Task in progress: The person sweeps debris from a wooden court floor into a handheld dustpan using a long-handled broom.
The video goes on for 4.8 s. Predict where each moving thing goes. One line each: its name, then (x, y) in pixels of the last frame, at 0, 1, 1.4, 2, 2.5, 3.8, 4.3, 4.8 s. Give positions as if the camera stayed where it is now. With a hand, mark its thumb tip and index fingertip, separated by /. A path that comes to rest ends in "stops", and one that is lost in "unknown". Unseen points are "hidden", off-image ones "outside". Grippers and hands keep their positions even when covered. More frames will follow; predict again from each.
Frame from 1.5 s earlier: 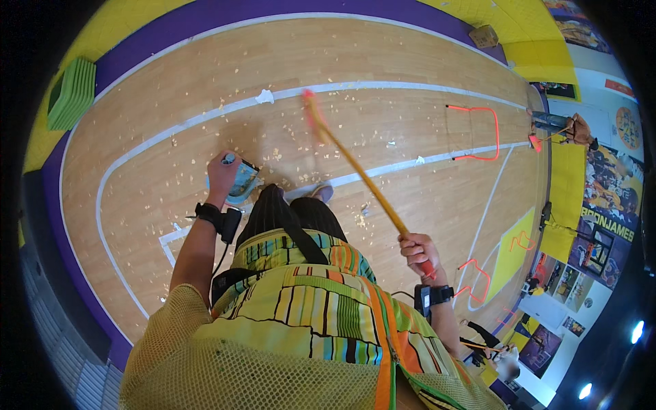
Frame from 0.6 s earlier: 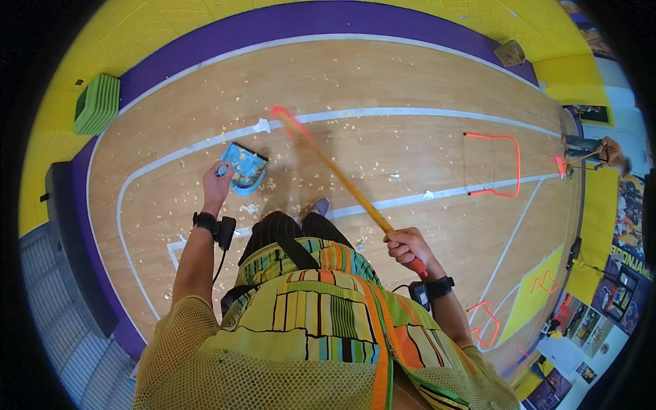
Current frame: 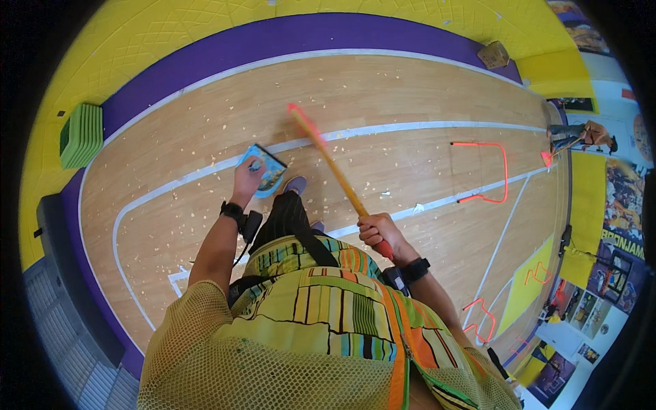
yellow-handled broom with pink bristles: (336, 171) (327, 138) (371, 127) (367, 124) (339, 129) (454, 214) (464, 176) (492, 191)
blue long-handled dustpan: (262, 171) (282, 111) (279, 109) (252, 110) (255, 116) (407, 145) (432, 127) (455, 114)
left hand: (263, 162)/(260, 162) (306, 111)/(303, 107) (265, 105)/(264, 106) (233, 134)/(232, 132) (270, 141)/(265, 135) (418, 146)/(415, 143) (440, 116)/(437, 115) (473, 140)/(471, 136)
right hand: (365, 219)/(372, 222) (358, 185)/(362, 192) (408, 192)/(401, 196) (396, 164)/(402, 171) (373, 175)/(382, 181) (438, 248)/(439, 254) (467, 233)/(466, 238) (477, 207)/(479, 212)

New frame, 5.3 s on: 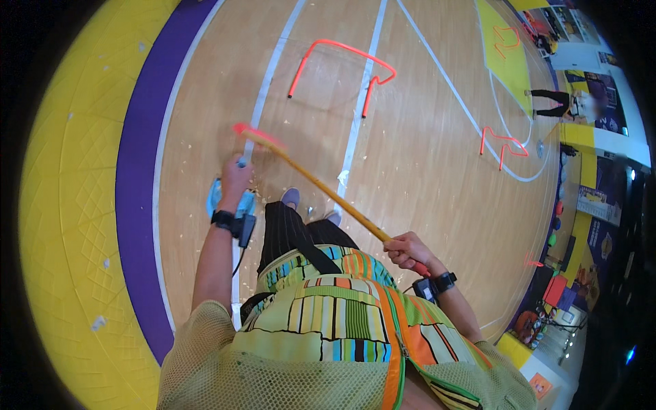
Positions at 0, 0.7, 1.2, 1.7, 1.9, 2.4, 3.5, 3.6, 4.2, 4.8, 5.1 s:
yellow-handled broom with pink bristles: (322, 187) (417, 186) (431, 203) (471, 232) (467, 219) (488, 205) (484, 251) (484, 266) (478, 255) (482, 284) (477, 295)
blue long-handled dustpan: (230, 200) (287, 170) (371, 172) (395, 158) (428, 161) (453, 158) (472, 188) (472, 193) (479, 212) (479, 211) (484, 222)
left hand: (249, 163)/(244, 163) (319, 167)/(316, 164) (376, 151)/(372, 150) (408, 148)/(403, 147) (432, 159)/(429, 158) (455, 152)/(452, 151) (471, 183)/(469, 182) (474, 187)/(472, 186) (483, 209)/(481, 207) (487, 205)/(485, 203) (489, 225)/(488, 222)
right hand: (389, 244)/(391, 251) (420, 224)/(425, 228) (449, 262)/(450, 268) (460, 253)/(463, 257) (461, 249)/(464, 255) (485, 248)/(483, 250) (477, 290)/(476, 293) (474, 294)/(475, 299) (466, 281)/(467, 286) (471, 299)/(471, 303) (468, 299)/(468, 302)

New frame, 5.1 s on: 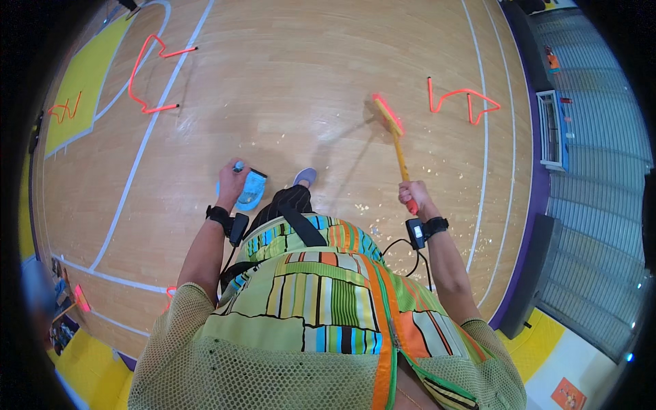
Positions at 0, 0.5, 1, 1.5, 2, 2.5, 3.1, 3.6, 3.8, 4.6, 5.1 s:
yellow-handled broom with pink bristles: (399, 151) (359, 169) (450, 213) (443, 190) (476, 204) (472, 168) (492, 197) (499, 212) (505, 196) (512, 247) (529, 207)
blue long-handled dustpan: (246, 189) (306, 131) (329, 126) (388, 139) (425, 120) (439, 108) (453, 129) (477, 152) (482, 161) (507, 158) (514, 170)
left hand: (249, 165)/(245, 165) (304, 119)/(301, 121) (328, 108)/(324, 109) (388, 120)/(383, 121) (421, 106)/(417, 106) (442, 107)/(439, 106) (454, 121)/(451, 120) (477, 143)/(475, 142) (484, 150)/(481, 148) (511, 152)/(508, 151) (517, 165)/(514, 164)
right hand: (400, 185)/(405, 188) (401, 234)/(406, 239) (448, 244)/(447, 247) (442, 233)/(446, 237) (469, 235)/(471, 239) (468, 199)/(472, 201) (492, 233)/(493, 236) (489, 227)/(493, 233) (500, 229)/(502, 236) (507, 251)/(509, 256) (531, 234)/(531, 236)

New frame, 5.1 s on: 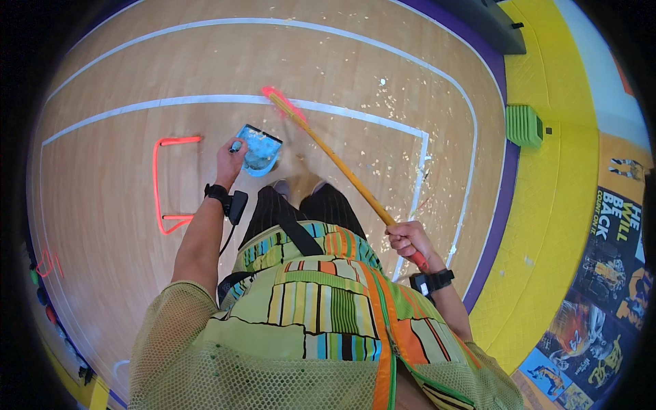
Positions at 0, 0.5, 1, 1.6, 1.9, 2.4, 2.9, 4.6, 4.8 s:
yellow-handled broom with pink bristles: (338, 163) (439, 135) (396, 109) (456, 91) (428, 64) (450, 65) (495, 103) (482, 37) (502, 71)
blue long-handled dustpan: (258, 151) (280, 131) (317, 99) (326, 56) (346, 34) (373, 28) (389, 28) (446, 20) (452, 24)
left hand: (247, 144)/(246, 146) (265, 119)/(263, 122) (306, 88)/(303, 90) (318, 46)/(315, 48) (346, 31)/(342, 32) (365, 25)/(362, 26) (382, 17)/(378, 19) (442, 12)/(440, 13) (447, 15)/(445, 15)
right hand: (394, 228)/(396, 235) (442, 160)/(447, 163) (436, 161)/(446, 166) (455, 116)/(459, 117) (443, 96)/(450, 98) (479, 107)/(479, 109) (493, 113)/(497, 116) (503, 64)/(505, 66) (513, 93)/(516, 96)

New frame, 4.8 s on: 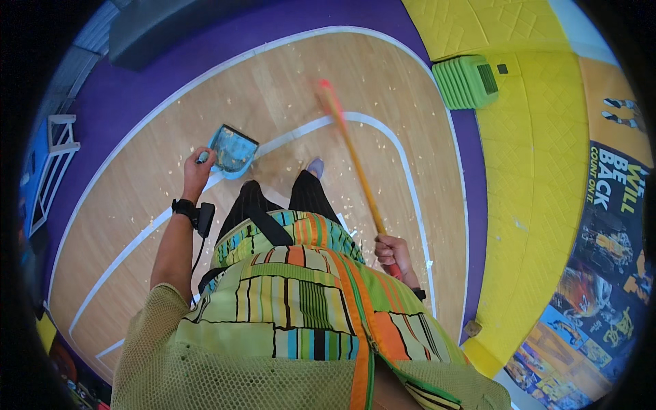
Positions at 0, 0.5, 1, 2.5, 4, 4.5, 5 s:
yellow-handled broom with pink bristles: (358, 168) (418, 168) (401, 104) (382, 12) (291, 74) (265, 94) (198, 116)
blue long-handled dustpan: (233, 153) (271, 129) (276, 103) (276, 70) (312, 161) (313, 175) (308, 191)
left hand: (213, 153)/(212, 155) (250, 124)/(247, 126) (256, 96)/(253, 99) (258, 52)/(254, 57) (281, 182)/(282, 184) (295, 198)/(294, 198) (308, 192)/(305, 197)
right hand: (381, 235)/(387, 243) (412, 195)/(420, 200) (429, 158)/(428, 162) (408, 41)/(414, 42) (342, 45)/(349, 41) (307, 34)/(313, 29) (230, 89)/(233, 82)

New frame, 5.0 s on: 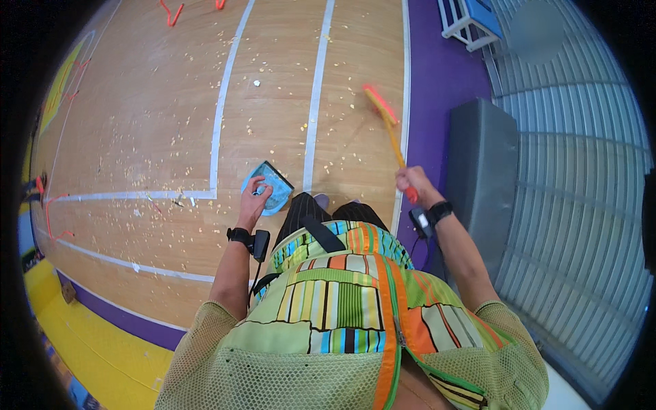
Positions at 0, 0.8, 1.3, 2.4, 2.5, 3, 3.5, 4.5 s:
yellow-handled broom with pink bristles: (394, 139) (373, 133) (382, 64) (212, 72) (205, 80) (201, 121) (191, 44) (123, 128)
blue long-handled dustpan: (270, 189) (282, 202) (277, 215) (209, 188) (209, 190) (213, 187) (215, 185) (188, 231)
left hand: (270, 188)/(265, 182) (249, 205)/(252, 206) (229, 237)/(234, 238) (201, 207)/(204, 206) (201, 207)/(205, 207) (200, 209)/(204, 209) (197, 224)/(201, 223) (190, 274)/(193, 272)
right hand: (397, 174)/(401, 180) (428, 171)/(435, 176) (407, 79)/(417, 85) (249, 69)/(258, 67) (243, 78)/(250, 76) (247, 69)/(256, 68) (223, 34)/(230, 29) (141, 107)/(145, 101)

